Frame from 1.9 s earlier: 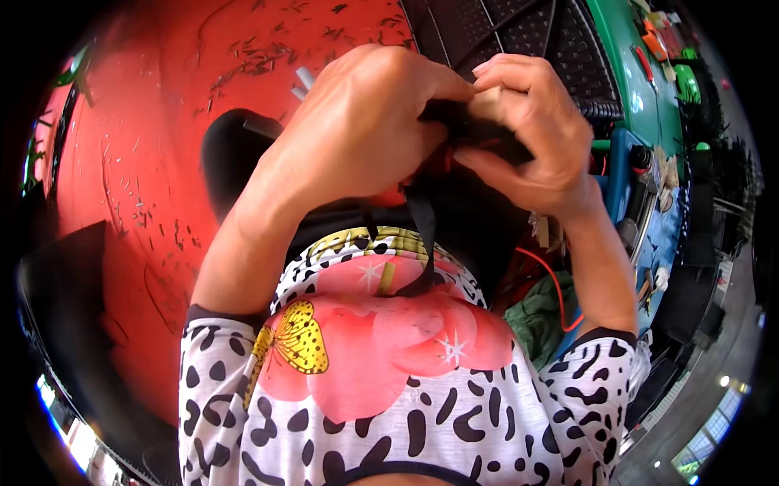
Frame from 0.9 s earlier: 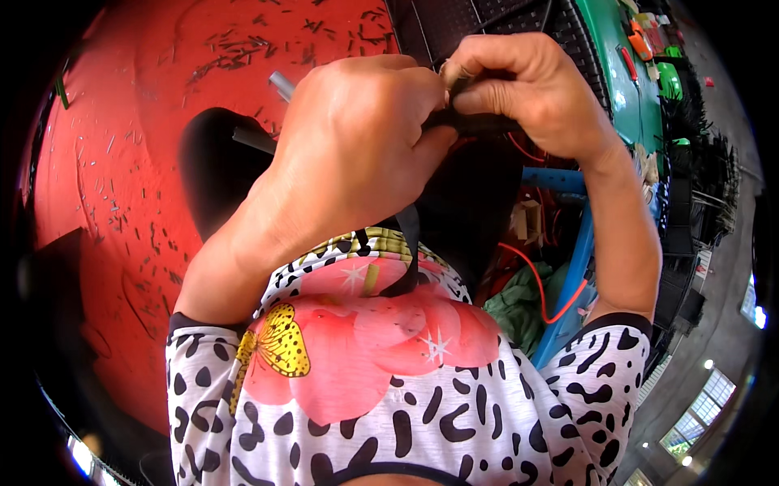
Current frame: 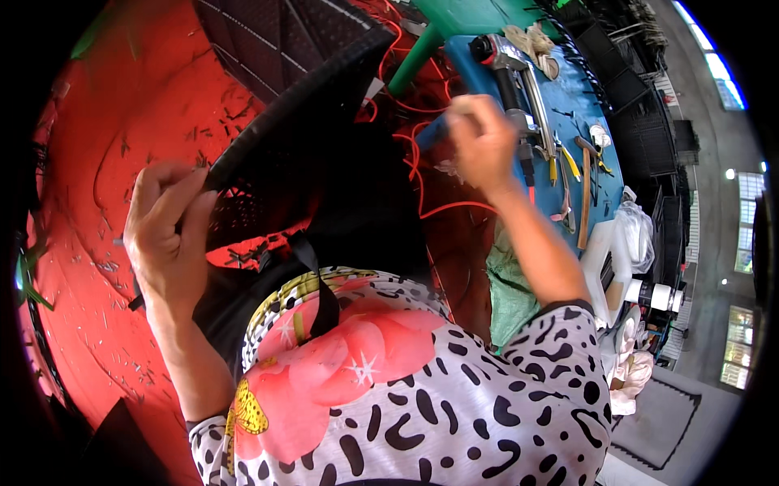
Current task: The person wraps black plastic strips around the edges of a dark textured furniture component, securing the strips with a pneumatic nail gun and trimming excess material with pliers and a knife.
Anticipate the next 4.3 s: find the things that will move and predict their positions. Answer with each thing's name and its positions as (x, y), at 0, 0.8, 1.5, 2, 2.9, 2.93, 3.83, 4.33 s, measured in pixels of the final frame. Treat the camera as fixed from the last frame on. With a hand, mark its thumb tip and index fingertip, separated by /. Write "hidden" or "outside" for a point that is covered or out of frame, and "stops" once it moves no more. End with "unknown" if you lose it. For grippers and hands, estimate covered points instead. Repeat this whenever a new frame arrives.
gray pneumatic nail gun: (511, 91) (533, 78) (378, 107) (384, 99) (519, 79) (519, 81) (481, 79) (481, 79)
yellow-handled snips: (561, 156) hidden hidden hidden hidden hidden (533, 164) (515, 74)
dark woven chair frame: (298, 109) (244, 140) (219, 149) (222, 145) (266, 122) (268, 121) (271, 101) (262, 139)
black plastic strip: hidden hidden hidden hidden hidden hidden (163, 197) (198, 175)
left hand: (202, 188)/(198, 170) (197, 194)/(181, 121) (203, 179)/(186, 131) (205, 183)/(190, 148) (215, 178)/(198, 112) (216, 178)/(199, 111) (164, 224)/(155, 168) (203, 212)/(179, 137)
right hand: (452, 110)/(452, 103) (524, 86)/(529, 88) (436, 280)/(428, 242) (450, 291)/(438, 242) (514, 96)/(512, 82) (512, 96)/(511, 82) (527, 155)/(555, 150) (500, 86)/(504, 54)

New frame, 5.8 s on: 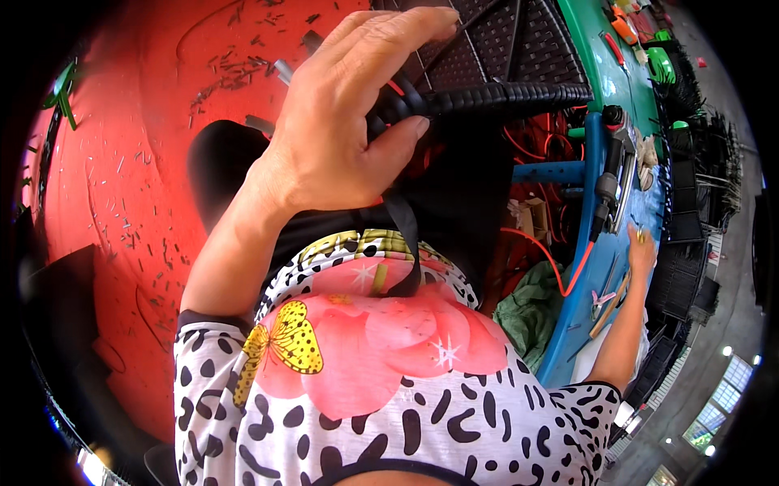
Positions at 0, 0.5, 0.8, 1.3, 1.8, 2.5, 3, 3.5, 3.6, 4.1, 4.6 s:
yellow-handled snips: (640, 237) (632, 247) (613, 267) stops
dark woven chair frame: (487, 97) (521, 85) (481, 86) (470, 97) (479, 98) (476, 104) (482, 97) (494, 107) stops
black plastic strip: (408, 91) (417, 80) (509, 95) (522, 66) (425, 57) (554, 32) (418, 55) (421, 48) (428, 60) (435, 69) (442, 80)
left hand: (412, 104)/(458, 5) (405, 112)/outside (413, 87)/(428, 43) (426, 117)/(412, 99) (417, 127)/(430, 100) (434, 128)/(421, 108) (427, 121)/(421, 102) (415, 112)/(452, 87) (412, 112)/(452, 86) (412, 123)/(452, 85) (413, 127)/(454, 87)
right hand: (629, 223)/(645, 225) (426, 87)/(428, 58) (462, 97)/(464, 96) (505, 71)/(508, 108) (403, 34)/(441, 47) (539, 46)/(529, 85) (380, 40)/(421, 44) (420, 50)/(392, 35) (431, 58)/(392, 42) (422, 73)/(407, 68) (432, 102)/(412, 99)

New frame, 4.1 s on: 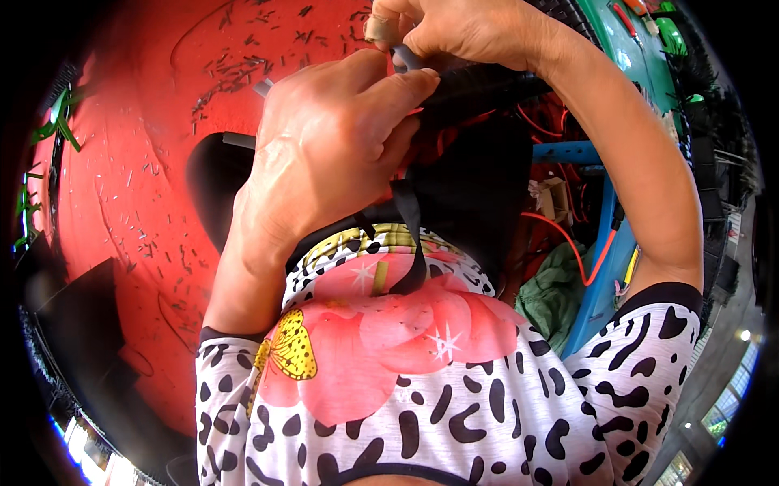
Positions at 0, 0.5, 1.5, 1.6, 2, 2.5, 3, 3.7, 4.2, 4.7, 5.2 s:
gray pneumatic nail gun: (631, 144) (631, 144) (631, 144) (631, 144) (638, 147) (643, 149) (646, 151) (674, 163) (610, 150) (590, 154) (654, 180)
dark woven chair frame: (481, 92) (488, 94) (463, 68) (464, 72) (448, 89) (480, 96) (507, 65) (466, 68) (452, 68) (453, 70) (463, 72)
black plastic strip: (408, 57) (416, 68) (439, 85) (432, 83) (414, 79) (405, 68) hidden hidden hidden hidden hidden
left hand: (398, 117)/(433, 72) (399, 121)/(436, 74) (400, 107)/(419, 67) (401, 109)/(411, 70) (404, 119)/(395, 91) (408, 114)/(416, 82) (381, 95)/(386, 71) (386, 94)/(404, 20) (400, 89)/(407, 15) (409, 92)/(408, 27) (404, 89)/(399, 11)
right hand: (405, 61)/(387, 58) (420, 91)/(398, 90) (446, 100)/(465, 99) (444, 89)/(463, 86) (415, 81)/(424, 59) (401, 78)/(409, 87) (623, 128)/(646, 130) (658, 175)/(658, 174) (599, 315)/(578, 213) (591, 309)/(561, 184) (637, 286)/(615, 220)

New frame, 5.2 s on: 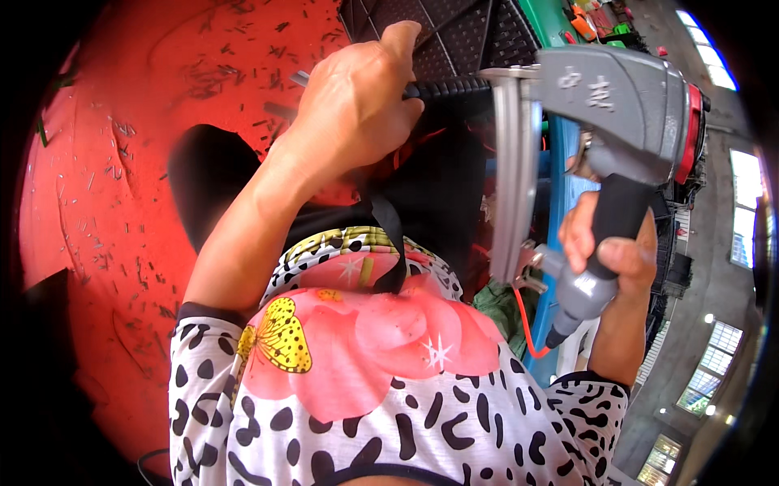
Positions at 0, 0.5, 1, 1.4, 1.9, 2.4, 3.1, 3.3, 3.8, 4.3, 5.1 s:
gray pneumatic nail gun: (611, 158) (584, 175) stops
yellow-handled snips: (591, 254) (591, 254) (591, 254) (625, 243) (498, 101) (490, 90) (588, 263) stops
dark woven chair frame: (456, 89) (469, 78) (450, 58) (463, 84) (467, 79) (473, 78) (482, 76) (504, 66) (463, 71) (448, 86) (450, 94)
black plastic strip: hidden hidden hidden (363, 63) (409, 86) hidden hidden hidden hidden hidden hidden
black plastic strip: hidden hidden hidden hidden hidden hidden hidden (414, 86) (495, 78) (518, 56) (366, 50)
left hand: (404, 98)/(413, 31) (365, 99)/(382, 38) (314, 87)/(330, 24) (347, 102)/(369, 20) (382, 106)/(427, 33) (393, 118)/(443, 40) (411, 95)/outside (399, 94)/(445, 17) (391, 83)/(396, 69) (405, 103)/(386, 91) (393, 117)/(393, 90)
right hand: (605, 242)/(578, 203) (556, 167)/(579, 163) (579, 252)/(604, 242) (613, 236)/(619, 228) (484, 131)/(496, 73) (483, 108)/(503, 71) (532, 144)/(544, 115) (406, 100)/(415, 59) (455, 86)/(449, 88) (511, 65)/(512, 95) (347, 33)/(370, 41)

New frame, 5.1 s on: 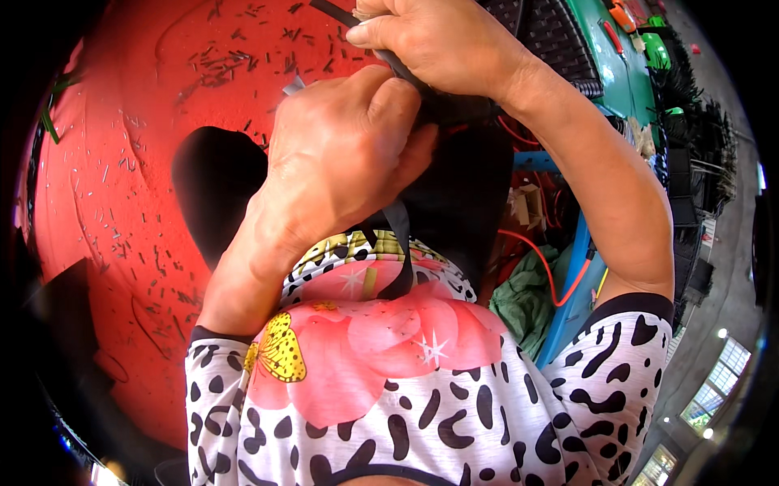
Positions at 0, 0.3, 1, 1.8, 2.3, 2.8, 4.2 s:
dark woven chair frame: (475, 103) (486, 107) (483, 109) (482, 111) (481, 118) (487, 111) (473, 99)
black plastic strip: (377, 49) (386, 48) (404, 46) (413, 81) (416, 87) (423, 80) (447, 106)
left hand: (411, 127)/(408, 99) (415, 120)/(416, 96) (398, 124)/(438, 84) (401, 136)/(437, 94) (403, 142)/(437, 100) (410, 134)/(442, 94) (407, 126)/(433, 84)
right hand: (354, 31)/(382, 37) (366, 63)/(377, 63) (427, 48)/(397, 47) (405, 90)/(394, 100) (412, 106)/(403, 111) (425, 99)/(403, 108) (450, 118)/(454, 76)

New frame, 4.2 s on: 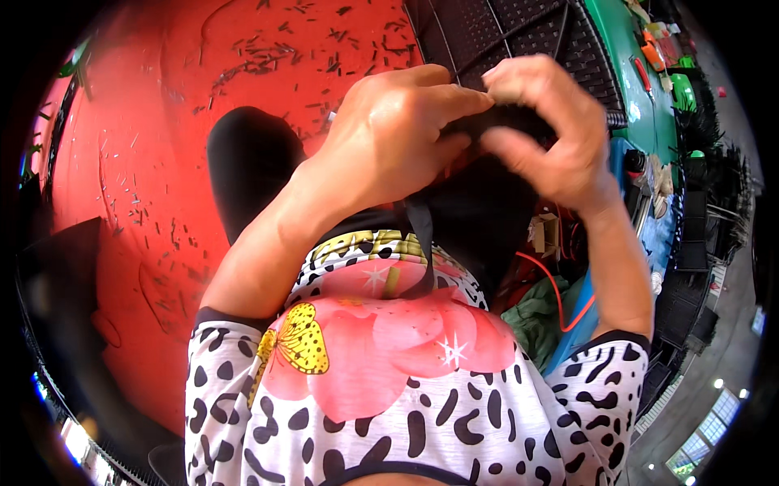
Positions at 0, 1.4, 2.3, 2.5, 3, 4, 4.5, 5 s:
gray pneumatic nail gun: (635, 176) (635, 176) (635, 176) (635, 176) (627, 201) (638, 213) (638, 196) (659, 205)
dark woven chair frame: (511, 112) (501, 110) (533, 127) (533, 117) (520, 113) (493, 106) (492, 103) (503, 110)
black plastic strip: (487, 115) (469, 114) (483, 99) hidden hidden hidden hidden hidden
left hand: (448, 130)/(476, 94) (457, 132)/(453, 101) (471, 129)/(477, 102) (452, 121)/(456, 98) (430, 123)/(427, 96) (459, 123)/(455, 99) stops
right hand: (489, 126)/(497, 88) (481, 105)/(488, 92) (462, 68)/(470, 75) (585, 124)/(600, 111) (610, 196)/(619, 203) (607, 342)/(601, 260) (609, 331)/(607, 302) (626, 332)/(620, 302)

